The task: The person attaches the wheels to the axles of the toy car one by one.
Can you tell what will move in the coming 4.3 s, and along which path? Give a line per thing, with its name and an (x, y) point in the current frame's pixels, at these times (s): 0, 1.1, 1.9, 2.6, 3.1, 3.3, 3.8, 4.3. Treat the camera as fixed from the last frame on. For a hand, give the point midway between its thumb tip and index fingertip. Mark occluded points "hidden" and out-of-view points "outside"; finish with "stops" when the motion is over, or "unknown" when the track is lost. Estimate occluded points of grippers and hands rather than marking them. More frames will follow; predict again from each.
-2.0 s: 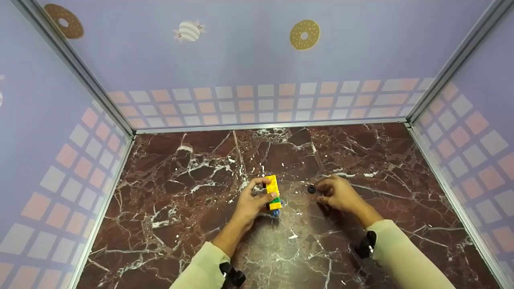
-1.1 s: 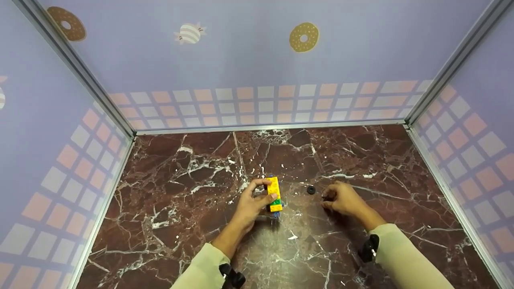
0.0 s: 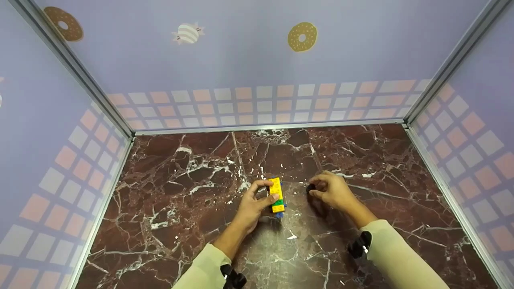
small black wheel: (312, 187) (289, 185) (288, 185) stops
right hand: (307, 185) (285, 184) stops

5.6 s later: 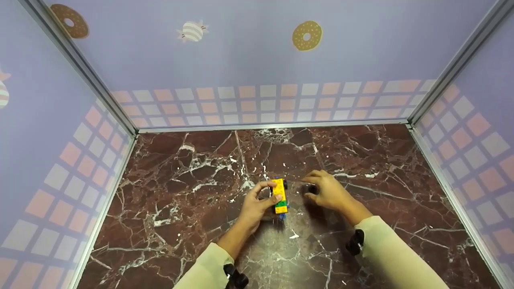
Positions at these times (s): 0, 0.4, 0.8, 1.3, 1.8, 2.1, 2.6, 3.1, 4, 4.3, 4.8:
small black wheel: (312, 189) (312, 190) (314, 192) (316, 192) (315, 192) (313, 191) (311, 191) (307, 190) (297, 194) (294, 196) (291, 201)
right hand: (301, 184) (308, 188) (310, 190) (313, 190) (312, 189) (309, 188) (308, 188) (303, 187) (293, 192) (290, 195) (288, 198)

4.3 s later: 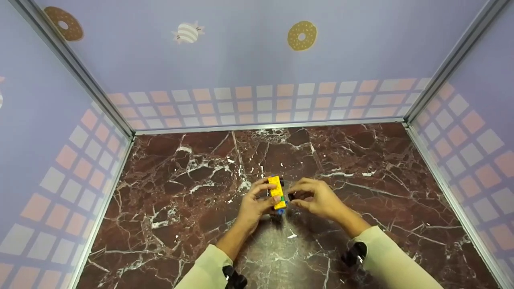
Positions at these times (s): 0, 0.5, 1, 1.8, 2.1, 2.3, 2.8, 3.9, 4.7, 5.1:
right hand: (287, 195) (285, 198) (285, 198) (284, 199) (284, 199) (284, 199) (284, 199) (281, 189) (275, 193) (273, 190)

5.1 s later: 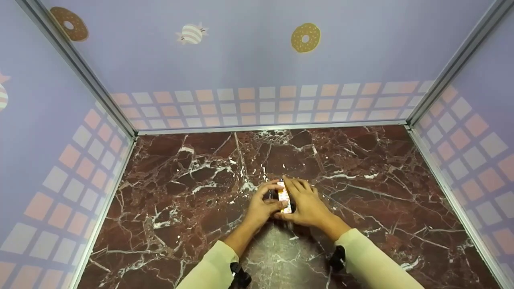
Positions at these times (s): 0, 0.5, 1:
left hand: (283, 192) (280, 189) (270, 188)

